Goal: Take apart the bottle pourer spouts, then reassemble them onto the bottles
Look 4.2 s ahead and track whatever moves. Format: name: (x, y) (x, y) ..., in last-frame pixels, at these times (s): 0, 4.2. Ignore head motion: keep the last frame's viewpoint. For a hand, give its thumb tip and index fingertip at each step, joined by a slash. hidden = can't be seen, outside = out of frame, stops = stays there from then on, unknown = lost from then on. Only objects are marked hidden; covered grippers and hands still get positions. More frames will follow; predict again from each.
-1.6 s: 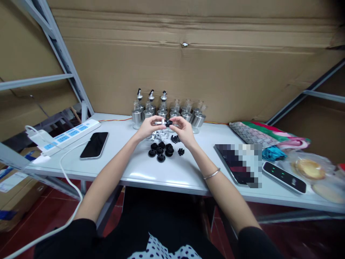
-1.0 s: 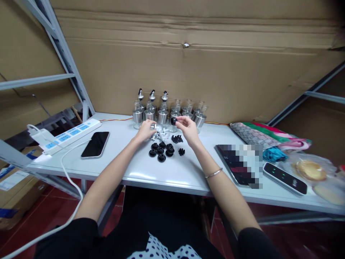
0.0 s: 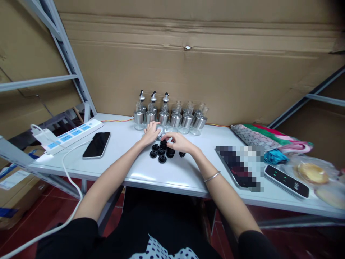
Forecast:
right hand: (169, 144)/(161, 142) (190, 78)/(191, 74)

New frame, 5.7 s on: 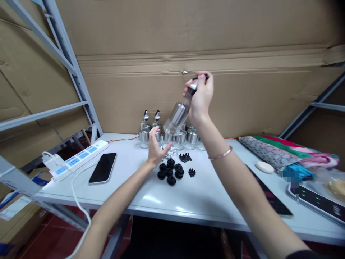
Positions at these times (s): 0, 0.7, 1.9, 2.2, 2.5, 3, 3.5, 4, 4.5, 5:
glass bottle with steel sleeve: (177, 118) (184, 149) (185, 154) (178, 163) (177, 177) (182, 169) (178, 150) (167, 132) stops
silver and black pourer spout: (194, 86) (189, 118) (196, 123) (189, 121) (191, 131) (197, 121) (193, 119) (179, 117) (178, 116) (172, 122)
right hand: (195, 73)/(184, 74) (194, 98)/(177, 118) (196, 94)/(193, 119) (195, 95)/(185, 120) (193, 99)/(185, 130) (213, 88)/(193, 117) (176, 116)/(181, 120) (168, 120)/(170, 118) (172, 117)/(173, 116) (168, 123)/(167, 122)

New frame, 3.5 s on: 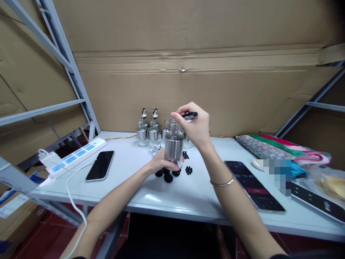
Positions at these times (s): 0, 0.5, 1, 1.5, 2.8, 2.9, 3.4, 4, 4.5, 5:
glass bottle with steel sleeve: (174, 147) (164, 130) (166, 128) (165, 129) (166, 125) stops
silver and black pourer spout: (188, 117) (176, 115) (175, 114) (170, 120) (172, 146) (173, 144) (175, 144) (175, 143) (180, 139) (188, 156)
left hand: (179, 170)/(182, 159) (165, 140)/(158, 132) (163, 148)/(163, 144) (161, 150)/(163, 148) (165, 153)/(164, 142) (165, 153)/(164, 144) (166, 155)/(165, 146) (166, 155)/(167, 147) (165, 148)/(164, 141) (167, 149)/(168, 143)
right hand: (172, 113)/(178, 118) (165, 118)/(167, 116) (169, 115)/(170, 114) (165, 122)/(165, 120) (168, 148)/(168, 151) (170, 147)/(169, 150) (170, 147)/(168, 148) (170, 145)/(169, 145) (174, 139)/(173, 143) (182, 147)/(184, 147)

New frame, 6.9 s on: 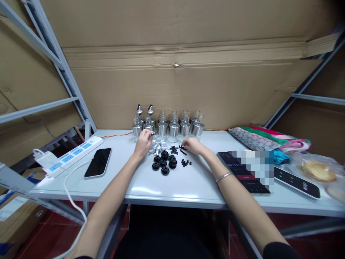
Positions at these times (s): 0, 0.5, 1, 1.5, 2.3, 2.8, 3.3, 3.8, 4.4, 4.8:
small black spout lever: (183, 151) (183, 151) (180, 148) (175, 146) (173, 148) (173, 148) hidden hidden hidden hidden
right hand: (184, 147)/(181, 147) (185, 149)/(182, 150) (181, 149)/(182, 150) (176, 146)/(176, 147) (171, 149)/(176, 149) (172, 150)/(176, 149) (171, 148)/(169, 147) (172, 150)/(171, 150) (169, 151)/(170, 150) (177, 149)/(174, 150)

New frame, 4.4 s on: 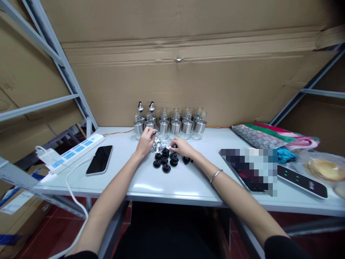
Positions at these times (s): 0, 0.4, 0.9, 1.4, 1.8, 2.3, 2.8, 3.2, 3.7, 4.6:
silver and black pourer spout: (153, 133) (153, 133) (156, 137) (156, 138) (153, 133) (165, 141) (166, 145) (162, 142) (158, 140) (165, 142)
small black spout piece: hidden hidden hidden hidden hidden hidden (170, 141) (178, 133) (180, 143) hidden
left hand: (155, 134)/(158, 132) (155, 134)/(158, 132) (159, 138)/(161, 139) (160, 139)/(161, 140) (157, 134)/(157, 135) (166, 136)/(164, 142) (169, 137)/(166, 149) (165, 135)/(164, 146) (162, 137)/(161, 139) (167, 144)/(165, 143)
right hand: (170, 149)/(171, 148) (178, 147)/(176, 147) (178, 144)/(174, 146) (184, 144)/(181, 145) (183, 136)/(182, 135) (167, 145)/(166, 134) (169, 145)/(169, 141) (182, 130)/(183, 138) (179, 140)/(183, 147) (169, 141)/(169, 143)

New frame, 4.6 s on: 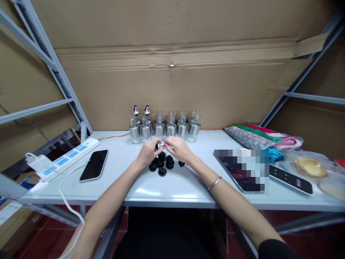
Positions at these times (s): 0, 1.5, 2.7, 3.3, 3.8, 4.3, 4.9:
left hand: (163, 147)/(161, 146) (163, 147)/(164, 144) (165, 149)/(168, 147) (165, 147)/(164, 146) (165, 146)/(163, 150) (162, 144)/(164, 143) (163, 145)/(164, 145)

